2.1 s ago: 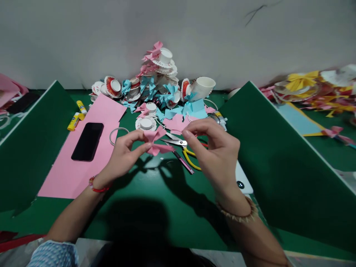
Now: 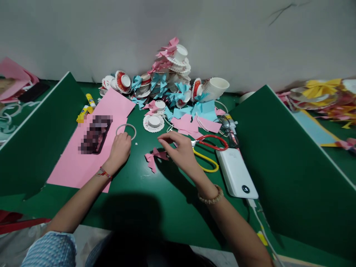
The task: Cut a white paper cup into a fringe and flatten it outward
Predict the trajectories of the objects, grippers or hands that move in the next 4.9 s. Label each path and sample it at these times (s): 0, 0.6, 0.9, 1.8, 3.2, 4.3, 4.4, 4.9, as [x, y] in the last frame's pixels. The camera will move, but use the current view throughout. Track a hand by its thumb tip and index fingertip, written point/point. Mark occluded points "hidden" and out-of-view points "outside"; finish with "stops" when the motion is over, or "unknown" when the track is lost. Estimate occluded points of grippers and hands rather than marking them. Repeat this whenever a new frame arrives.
pink paper bow: [154, 158] [154, 158] [154, 158] [154, 158] [154, 158] [156, 156] [156, 155] [162, 133]
thin white tape roll: [126, 133] [150, 134] [146, 135] [149, 140] [163, 137] [140, 136] stops
left hand: [130, 141]/[132, 143] [154, 148]/[156, 140] [154, 150]/[158, 143] [153, 147]/[155, 145] [158, 147]/[160, 141] [154, 158]/[152, 149] [152, 156]/[150, 147] [161, 152]/[160, 145]
right hand: [160, 140]/[157, 143] [160, 143]/[157, 132] [160, 144]/[158, 144] [160, 146]/[158, 149] [169, 144]/[169, 150] [173, 144]/[168, 133] [166, 153]/[160, 142] [172, 138]/[169, 124]

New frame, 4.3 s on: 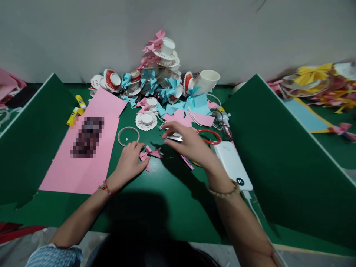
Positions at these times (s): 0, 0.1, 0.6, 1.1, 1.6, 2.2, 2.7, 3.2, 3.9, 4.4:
pink paper bow: [149, 155] [149, 154] [150, 132] [156, 126] [158, 125] [161, 125] [162, 143] [162, 135] [164, 134] [165, 135]
left hand: [147, 157]/[146, 148] [145, 156]/[143, 146] [151, 151]/[151, 144] [158, 128]/[153, 132] [156, 125]/[151, 131] [159, 126]/[153, 131] [163, 142]/[164, 147] [165, 131]/[159, 141] [167, 137]/[169, 135] [167, 137]/[169, 140]
right hand: [165, 143]/[159, 132] [159, 151]/[153, 141] [162, 137]/[157, 122] [164, 139]/[157, 139] [160, 138]/[166, 120] [161, 135]/[167, 121] [162, 138]/[170, 115] [168, 131]/[180, 115] [170, 133]/[169, 139] [170, 135]/[171, 140]

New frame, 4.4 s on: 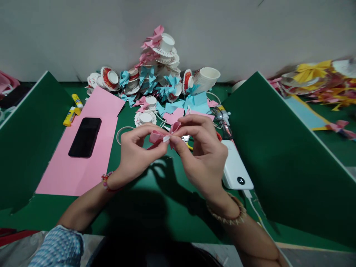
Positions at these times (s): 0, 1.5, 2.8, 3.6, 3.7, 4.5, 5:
pink paper bow: [166, 135] [166, 139] [172, 142] [160, 139] [160, 140] [165, 145] [158, 141]
left hand: [168, 138]/[170, 140] [165, 142]/[170, 145] [173, 142]/[163, 144] [162, 145]/[164, 145] [162, 145]/[163, 148] [161, 149]/[162, 151] [161, 145]/[161, 148]
right hand: [172, 135]/[172, 141] [165, 140]/[185, 138] [174, 136]/[184, 129] [166, 143]/[160, 148] [167, 143]/[160, 148] [166, 139]/[167, 147] [165, 139]/[164, 146]

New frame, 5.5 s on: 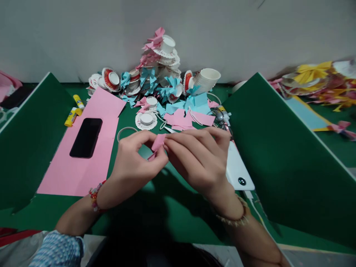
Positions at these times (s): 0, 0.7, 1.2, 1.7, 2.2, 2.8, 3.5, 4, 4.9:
pink paper bow: [160, 143] [161, 144] [162, 144] [159, 136] [168, 126] [168, 127] [172, 129] [170, 126] [173, 126]
left hand: [160, 147]/[162, 151] [160, 147]/[161, 152] [160, 147]/[161, 152] [151, 139]/[152, 139] [155, 139]/[166, 133] [158, 139]/[165, 130] [166, 143]/[156, 138] [162, 139]/[158, 135] [157, 136]/[161, 130]
right hand: [168, 145]/[163, 145] [167, 144]/[164, 147] [168, 143]/[166, 148] [180, 127]/[179, 132] [172, 130]/[170, 135] [164, 141]/[171, 142] [173, 143]/[178, 143] [167, 135]/[174, 134] [173, 131]/[177, 134]

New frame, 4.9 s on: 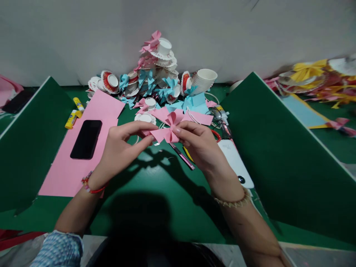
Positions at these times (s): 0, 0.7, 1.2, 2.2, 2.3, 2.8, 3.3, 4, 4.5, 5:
pink paper bow: [170, 126] [198, 105] [190, 96] [199, 101] [201, 99] [207, 92] [161, 145] [164, 141] stops
white fringed paper cup hat: [145, 119] [146, 121] [149, 123] [166, 116] [168, 115] [157, 115] [162, 125] stops
left hand: [154, 137]/[158, 130] [145, 127]/[143, 121] [150, 131]/[147, 118] [162, 127]/[161, 127] [162, 126]/[162, 128] [153, 127]/[148, 116] [157, 127]/[154, 130] [170, 130]/[165, 133] [168, 131]/[163, 137] [168, 131]/[161, 138]
right hand: [170, 131]/[174, 134] [196, 109]/[198, 113] [184, 118]/[191, 106] [175, 121]/[192, 109] [178, 120]/[196, 108] [199, 111]/[204, 110] [169, 143]/[169, 149] [173, 136]/[176, 145] [171, 138]/[177, 146] [174, 134]/[183, 140]

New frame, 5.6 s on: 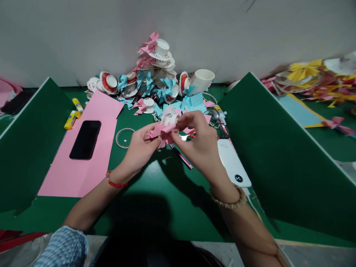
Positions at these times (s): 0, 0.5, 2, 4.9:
pink paper bow: [163, 133] [162, 132] [165, 120] [151, 37]
white fringed paper cup hat: [171, 119] [169, 117] [175, 124] [162, 42]
white paper cup: [202, 80] [202, 80] [202, 80] [194, 68]
left hand: [169, 138]/[170, 130] [167, 137]/[169, 125] [148, 126]/[148, 124] [157, 148]/[160, 145]
right hand: [175, 132]/[180, 126] [172, 130]/[176, 126] [181, 124]/[179, 127] [213, 67]/[202, 70]

